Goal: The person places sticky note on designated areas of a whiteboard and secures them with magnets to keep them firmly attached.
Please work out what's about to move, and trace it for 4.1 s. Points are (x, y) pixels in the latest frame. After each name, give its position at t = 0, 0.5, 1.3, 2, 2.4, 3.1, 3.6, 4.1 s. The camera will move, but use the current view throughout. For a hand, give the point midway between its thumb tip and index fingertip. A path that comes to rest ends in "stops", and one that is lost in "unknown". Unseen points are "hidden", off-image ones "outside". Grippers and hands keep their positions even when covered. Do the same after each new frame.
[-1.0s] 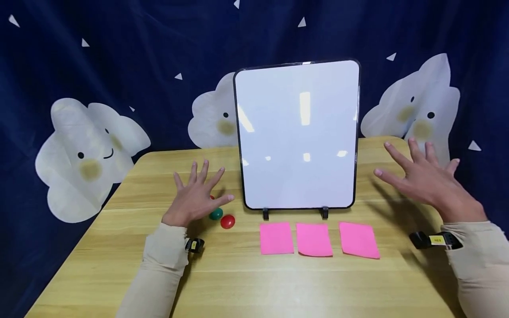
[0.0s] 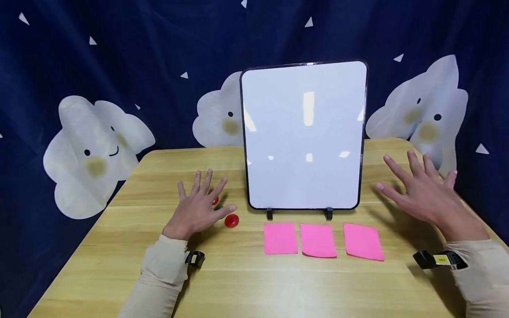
right hand: (383, 169) (379, 175) (372, 177) (375, 177) (372, 178) (370, 179) (368, 189) (364, 197)

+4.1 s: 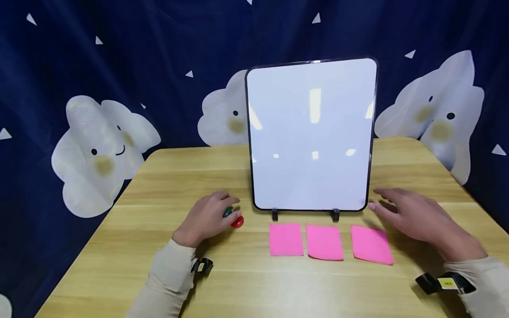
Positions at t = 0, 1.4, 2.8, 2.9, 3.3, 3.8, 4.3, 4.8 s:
pink sticky note: (371, 245) (371, 245) (371, 245) (371, 245) (376, 244) (375, 242) (375, 238) (372, 234)
left hand: (238, 210) (234, 219) (235, 221) stops
right hand: (373, 199) (366, 232) (370, 234) (370, 234) (370, 236) (370, 234) (371, 229) (369, 223)

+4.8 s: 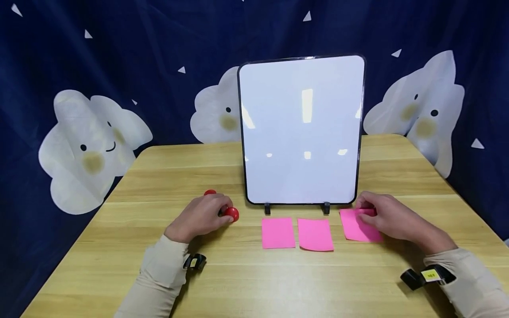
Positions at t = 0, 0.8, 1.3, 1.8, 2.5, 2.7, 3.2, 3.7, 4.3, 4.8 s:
pink sticky note: (360, 225) (353, 217) (353, 215) (348, 206) (348, 205) (348, 205) (347, 203) (348, 199) (346, 193) (342, 183)
red round magnet: (231, 215) (233, 214) (235, 212) (237, 208) (239, 201) stops
left hand: (229, 217) (231, 216) (236, 213) (237, 209) (238, 202) stops
right hand: (358, 216) (355, 204) (352, 204) (352, 199) (353, 198) (352, 198) (352, 196) (354, 191) (353, 181) (350, 172)

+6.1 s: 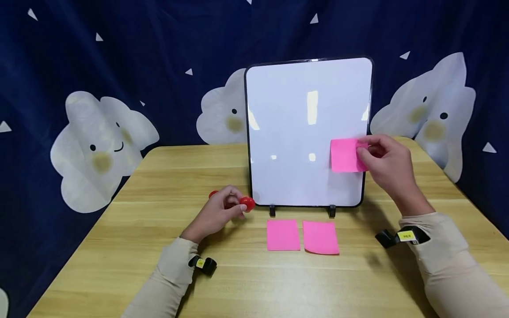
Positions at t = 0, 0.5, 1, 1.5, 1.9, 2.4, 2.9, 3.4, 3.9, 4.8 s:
pink sticky note: (348, 155) (349, 149) (349, 145) stops
red round magnet: (247, 204) (248, 204) (247, 203) (249, 196) (262, 189) (272, 180) (285, 170) (297, 165) (310, 155) (336, 139)
left hand: (242, 205) (243, 205) (243, 204) (246, 195) (258, 187) (268, 177) (283, 167) (295, 162) (308, 152) (333, 137)

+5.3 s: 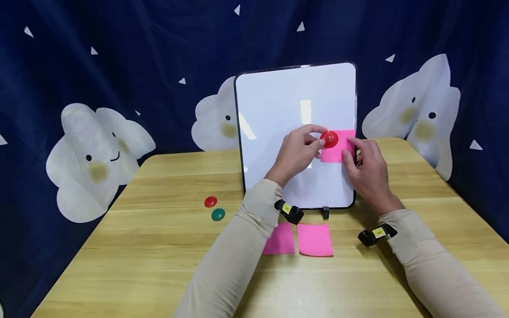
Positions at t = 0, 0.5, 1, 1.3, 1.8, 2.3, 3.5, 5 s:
red round magnet: (329, 139) (335, 135) (337, 132) stops
left hand: (326, 136) (333, 132) (335, 128) (336, 127) (338, 127) (336, 129) (325, 141) (272, 191)
right hand: (348, 146) (348, 146) (347, 146) (346, 146) (346, 146) (347, 144) (349, 145) (328, 180)

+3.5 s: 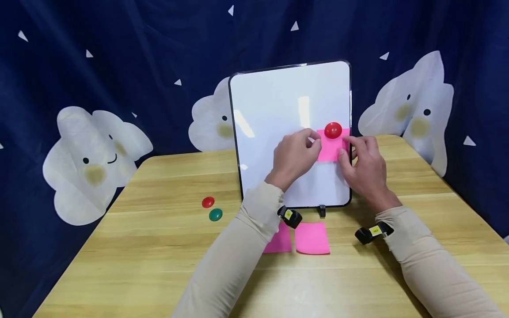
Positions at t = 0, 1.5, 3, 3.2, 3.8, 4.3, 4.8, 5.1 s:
left hand: (319, 140) (268, 191) (216, 181) (211, 181) (206, 190) (207, 195) stops
right hand: (344, 144) (323, 178) (312, 212) (312, 215) (312, 223) (313, 228) (318, 233) (319, 233)

